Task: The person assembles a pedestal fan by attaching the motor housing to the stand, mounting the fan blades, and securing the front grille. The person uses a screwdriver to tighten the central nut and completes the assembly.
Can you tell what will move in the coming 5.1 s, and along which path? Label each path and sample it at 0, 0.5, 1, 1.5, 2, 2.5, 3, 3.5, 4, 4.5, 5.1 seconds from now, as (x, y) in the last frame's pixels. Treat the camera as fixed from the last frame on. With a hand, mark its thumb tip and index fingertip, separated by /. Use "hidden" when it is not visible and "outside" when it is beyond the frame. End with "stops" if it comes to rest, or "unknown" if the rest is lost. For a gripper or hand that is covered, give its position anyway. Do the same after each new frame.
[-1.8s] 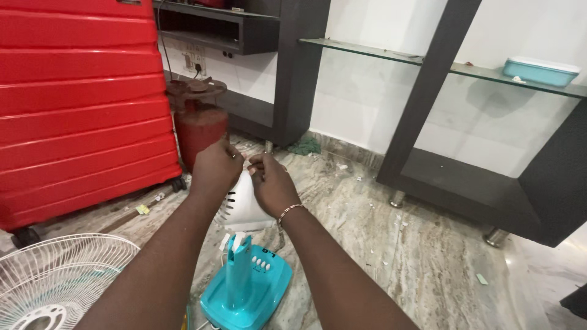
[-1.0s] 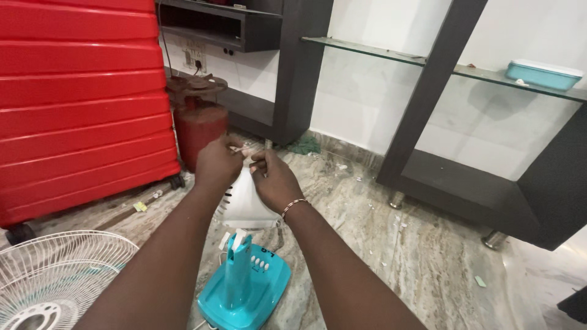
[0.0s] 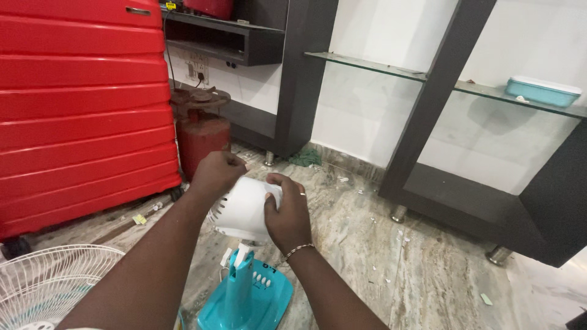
left hand: (245, 169)/(242, 167) (229, 142)/(225, 158) (201, 216)/(199, 220) (231, 261)/(233, 250) (231, 254)/(237, 246) (236, 247)/(237, 244) (232, 245)/(239, 258) (235, 246)/(242, 256) (236, 245)/(241, 251) (240, 256)/(241, 258) (237, 243)/(233, 258)
right hand: (270, 196)/(270, 178) (271, 197)/(274, 178) (269, 214)/(278, 208) (228, 278)/(257, 254) (234, 277)/(256, 254) (237, 277)/(254, 259) (235, 277)/(256, 258) (234, 279)/(255, 261) (229, 277)/(255, 264) stops

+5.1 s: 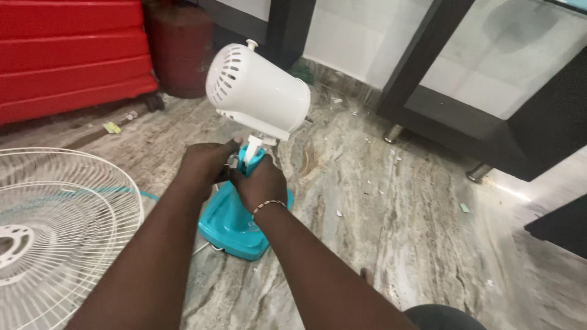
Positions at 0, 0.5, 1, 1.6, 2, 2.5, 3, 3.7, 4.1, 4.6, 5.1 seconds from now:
left hand: (235, 142)/(230, 159) (228, 152)/(232, 149) (233, 138)/(230, 151) (235, 142)/(226, 159) (226, 162)/(231, 146) (225, 161)/(237, 147) (231, 159)/(231, 153) (228, 160)/(236, 154) (224, 145)/(228, 161) (229, 155)/(236, 153) (238, 143)/(225, 165)

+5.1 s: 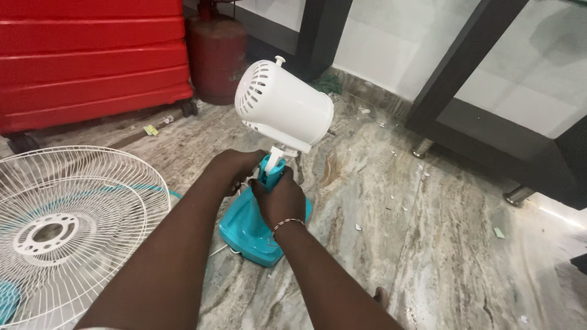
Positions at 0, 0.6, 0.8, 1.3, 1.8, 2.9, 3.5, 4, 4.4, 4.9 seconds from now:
teal fan stand with white motor housing: (271, 168) (270, 167) (269, 169) (273, 171) (281, 168) (305, 214) (303, 218) (307, 215) (301, 207) (296, 202)
left hand: (263, 153)/(250, 174) (252, 163)/(254, 172) (252, 168)/(255, 164) (245, 176)/(250, 178) (205, 156)/(210, 158) (242, 240)/(221, 199) (244, 240)/(223, 199) (268, 229)/(259, 183) (253, 227)/(240, 177) (244, 225)/(230, 176)
right hand: (250, 182)/(276, 173) (252, 182)/(277, 171) (249, 183)/(275, 172) (249, 185)/(272, 170) (260, 184)/(278, 162) (312, 216)/(303, 197) (299, 237)/(295, 198) (305, 231)/(302, 210) (298, 221)/(296, 200) (290, 217)/(289, 197)

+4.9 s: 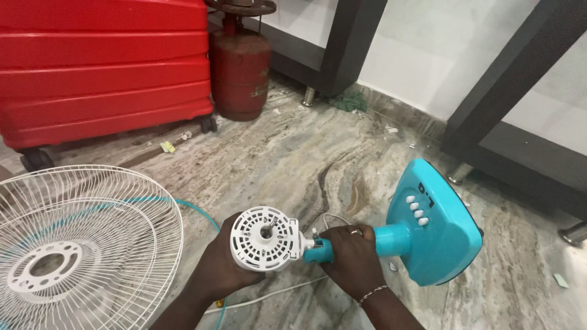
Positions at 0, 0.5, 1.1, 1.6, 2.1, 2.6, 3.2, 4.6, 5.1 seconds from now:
teal fan stand with white motor housing: (330, 248) (327, 255) (319, 242) (314, 241) (313, 235) (319, 237) (320, 237) (302, 244) (308, 248)
white wire rear fan grille: (45, 265) (45, 265) (45, 265) (45, 265) (45, 265) (45, 265) (45, 265) (6, 273) outside
left hand: (270, 278)/(254, 214) (274, 269)/(252, 211) (263, 263)/(244, 219) (258, 262)/(231, 224) (254, 259)/(222, 224) (264, 265)/(225, 225) (271, 262)/(236, 218) (143, 285)/(136, 282) (127, 282)/(130, 267)
right hand: (321, 264)/(321, 240) (315, 264)/(319, 239) (307, 253)/(314, 231) (302, 259)/(301, 227) (302, 249)/(304, 223) (270, 260)/(278, 204) (260, 263)/(275, 212) (227, 243)/(234, 215) (160, 180)/(212, 169)

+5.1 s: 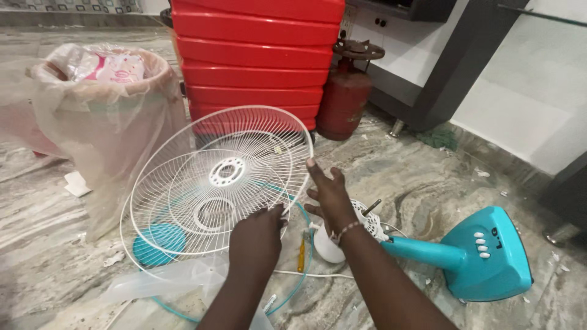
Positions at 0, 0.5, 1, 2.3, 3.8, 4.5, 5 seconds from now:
white wire rear fan grille: (227, 171) (298, 127) (370, 169) (358, 220) (353, 224) (355, 222) (350, 222)
left hand: (281, 224)/(281, 216) (301, 244)/(315, 234) (321, 174)/(276, 144) (280, 200)/(271, 177) (273, 219)/(270, 222) (291, 242)/(281, 244) (285, 232)/(277, 244)
right hand: (312, 167)/(334, 169) (393, 160)/(387, 159) (471, 206)/(466, 199) (424, 257)/(437, 253) (386, 224)/(390, 208) (359, 242)/(364, 209) (361, 238)/(352, 206)

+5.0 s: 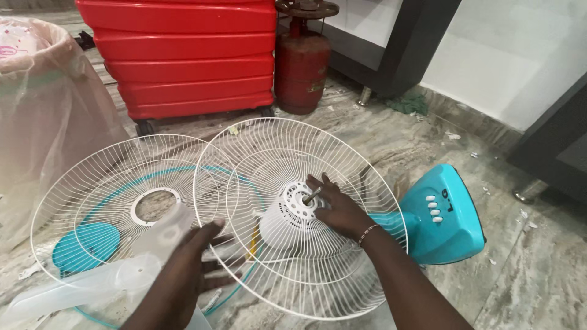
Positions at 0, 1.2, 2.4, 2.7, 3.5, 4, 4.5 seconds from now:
teal fan stand with white motor housing: (353, 225) (353, 225) (341, 206) (343, 206) (337, 204) (336, 208) (337, 209)
white wire rear fan grille: (301, 200) (302, 196) (284, 198) (287, 198) (292, 196) (292, 192) (294, 191)
left hand: (218, 222)/(217, 234) (245, 179)/(239, 162) (297, 222)/(275, 180) (297, 221)/(276, 181) (228, 189)/(231, 178) (161, 232)/(155, 234) (174, 241)/(166, 250)
right hand: (318, 216)/(308, 182) (307, 214)/(317, 188) (296, 214)/(303, 182) (291, 212)/(303, 181) (273, 209)/(295, 184) (273, 202)/(296, 185) (276, 199)/(300, 182)

